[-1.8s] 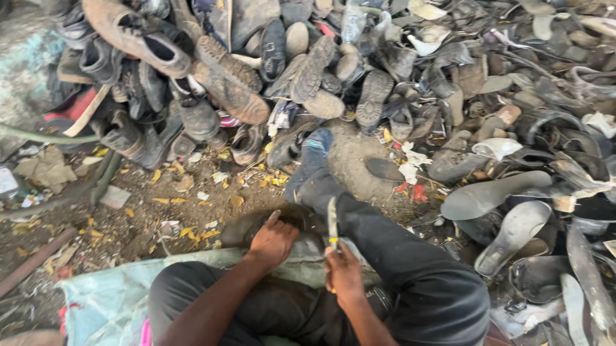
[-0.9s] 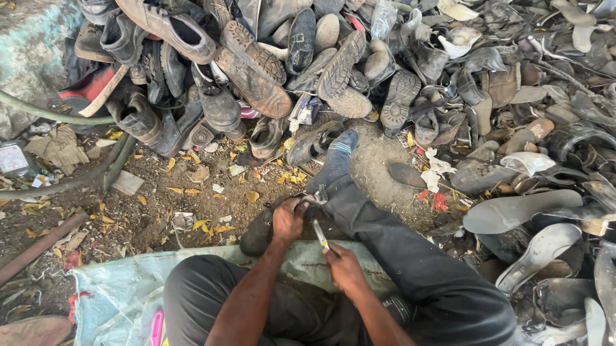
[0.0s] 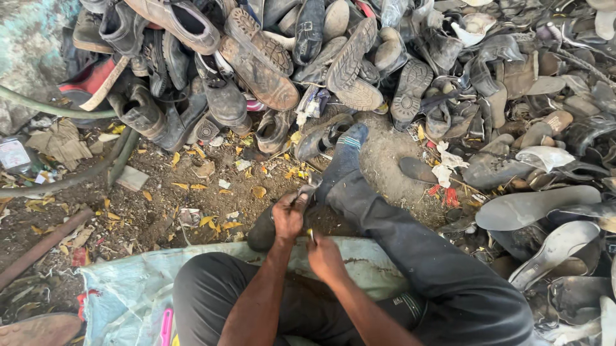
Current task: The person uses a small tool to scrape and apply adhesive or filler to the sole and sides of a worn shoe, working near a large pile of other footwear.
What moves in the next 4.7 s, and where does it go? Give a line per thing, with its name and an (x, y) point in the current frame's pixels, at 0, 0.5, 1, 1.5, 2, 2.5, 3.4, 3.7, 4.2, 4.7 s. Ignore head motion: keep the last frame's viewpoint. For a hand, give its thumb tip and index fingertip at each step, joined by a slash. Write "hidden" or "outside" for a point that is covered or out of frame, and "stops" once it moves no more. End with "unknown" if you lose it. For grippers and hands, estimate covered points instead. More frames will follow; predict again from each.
yellow-handled knife: (311, 235) (318, 253) (330, 244) (321, 226) (317, 231) (317, 242) (294, 297) (334, 299) (346, 263) (353, 253)
black shoe with dark sole: (279, 219) (294, 214) (299, 221) (298, 217) (296, 217) (300, 217) (306, 213) (301, 207) (307, 213) (305, 205)
left hand: (304, 197)/(304, 194) (302, 224)/(296, 210) (312, 210)/(305, 206) (312, 214)/(306, 210) (308, 212)/(300, 202) (308, 213)/(305, 207) (319, 228)/(297, 208) (308, 219)/(286, 201) (322, 210)/(292, 204) (318, 212)/(293, 205)
right hand: (308, 241)/(310, 238) (320, 260)/(320, 252) (329, 254)/(328, 258) (319, 231)/(321, 233) (319, 237)/(318, 242) (315, 251)/(317, 251) (297, 306)/(298, 296) (331, 311)/(328, 302) (346, 278)/(347, 267) (353, 266)/(352, 257)

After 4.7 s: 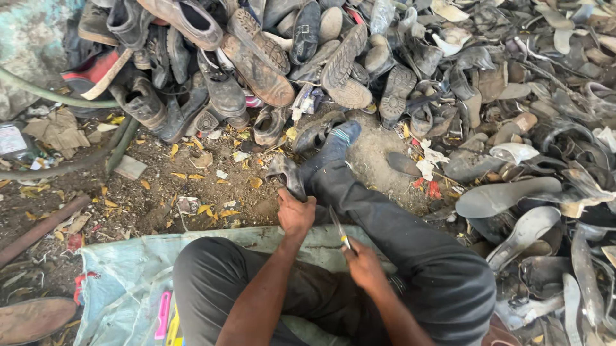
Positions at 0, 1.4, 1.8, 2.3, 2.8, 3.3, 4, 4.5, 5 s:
yellow-handled knife: (343, 236) (329, 203) (334, 222) (327, 240) (320, 249) (314, 249) (310, 237) (318, 240) (317, 187)
black shoe with dark sole: (298, 190) (299, 188) (300, 191) (299, 191) (297, 194) (297, 199) (298, 197) (311, 199) (307, 192)
dark shoe upper: hidden hidden hidden (279, 185) (273, 190) (264, 195) (267, 191) (287, 177) (280, 185)
left hand: (311, 198)/(287, 191) (307, 199)/(288, 193) (305, 198)/(286, 191) (298, 198)/(277, 187) (290, 202)/(283, 192) (277, 207)/(273, 200) (274, 201)/(268, 193) (291, 193)/(281, 179) (292, 192)/(279, 197)
right hand: (342, 248)/(341, 240) (332, 207)/(335, 211) (336, 228)/(337, 229) (328, 249)/(330, 243) (320, 261)/(325, 249) (313, 261)/(317, 251) (309, 247)/(317, 231) (318, 254)/(325, 244) (321, 197)/(320, 188)

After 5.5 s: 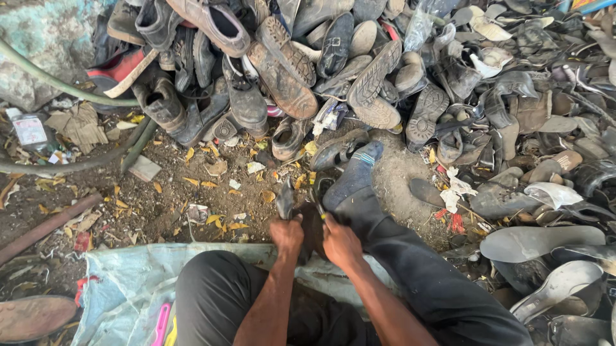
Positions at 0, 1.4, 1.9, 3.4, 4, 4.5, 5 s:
yellow-handled knife: (322, 215) (316, 231) (327, 244) (344, 257) (362, 262) (342, 269) (339, 271)
black shoe with dark sole: (316, 216) (322, 212) (324, 214) (329, 228) (322, 223) hidden hidden
dark shoe upper: (288, 208) (280, 218) (284, 222) hidden hidden hidden hidden
left hand: (300, 214)/(292, 215) (294, 218)/(288, 216) (292, 221)/(286, 217) (423, 278)/(407, 223) (308, 225)/(306, 227) (140, 285)/(135, 269) (293, 145)/(289, 136)
right hand: (325, 228)/(327, 216) (321, 244)/(314, 223) (334, 257)/(330, 242) (361, 287)/(363, 270) (368, 279)/(370, 265) (350, 287)/(350, 270) (339, 286)/(339, 270)

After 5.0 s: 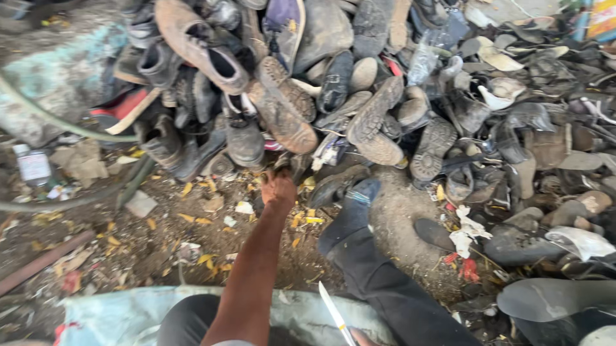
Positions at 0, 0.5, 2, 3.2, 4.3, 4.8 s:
yellow-handled knife: (340, 323) (335, 328) hidden (308, 310) (308, 307) (301, 316)
worn brown shoe: (291, 165) (254, 257) (285, 261) (290, 263) (293, 264) (294, 264)
left hand: (289, 182)/(285, 173) (244, 286)/(236, 270) (278, 293)/(279, 286) (287, 299)/(284, 293) (287, 290)/(284, 281) (287, 289)/(284, 278)
right hand: (339, 343)/(340, 321) outside/(342, 333) (306, 294)/(311, 293) (317, 332)/(316, 306) (314, 324)/(311, 300) (305, 324)/(299, 324)

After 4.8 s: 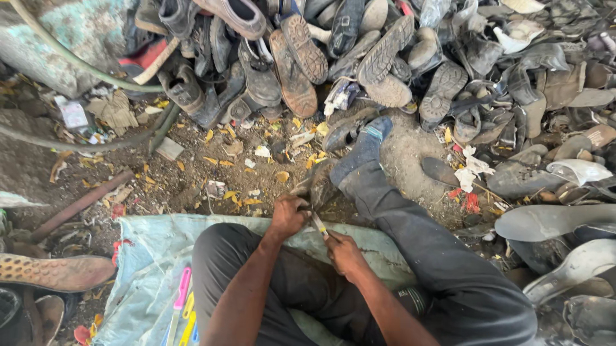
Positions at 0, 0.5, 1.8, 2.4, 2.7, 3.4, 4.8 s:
yellow-handled knife: (322, 231) (315, 239) (335, 266) (342, 268) (346, 268) (348, 224) (337, 226)
worn brown shoe: (317, 187) (317, 186) (339, 210) (344, 214) (348, 213) (319, 215) (315, 214)
left hand: (309, 212)/(306, 204) (310, 214)/(307, 207) (348, 230)/(352, 224) (348, 226)/(352, 220) (329, 229)/(346, 221) (341, 212)/(337, 206) (333, 209)/(324, 201)
right hand: (326, 236)/(321, 238) (316, 246)/(313, 248) (328, 270)/(329, 263) (324, 252)/(331, 240) (341, 280)/(341, 270) (347, 236)/(346, 226) (335, 234)/(337, 222)

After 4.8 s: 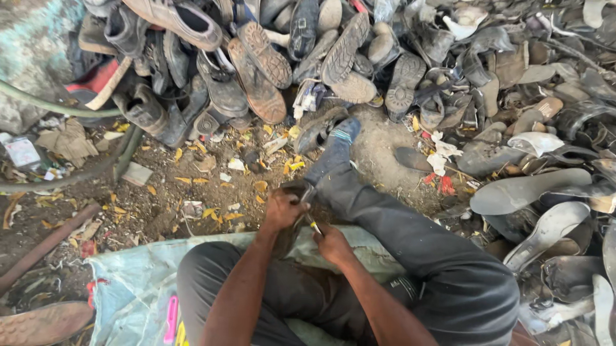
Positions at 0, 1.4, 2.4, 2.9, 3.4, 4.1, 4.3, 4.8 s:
yellow-handled knife: (314, 225) (306, 228) (312, 262) (323, 227) (325, 238) (321, 250) (318, 246) (309, 258)
worn brown shoe: (291, 217) (282, 211) (293, 211) (295, 200) stops
left hand: (307, 209)/(298, 203) (294, 200)/(293, 199) (311, 217)/(292, 190) (309, 192)/(287, 186) (303, 191)/(283, 185) (294, 189)/(277, 182) (293, 187)/(275, 180) (293, 184)/(282, 180)
right hand: (313, 233)/(313, 221) (305, 237)/(307, 236) (314, 271)/(316, 259) (326, 238)/(327, 229) (325, 246)/(325, 242) (321, 257)/(318, 256) (321, 257)/(316, 260) (309, 268)/(311, 264)

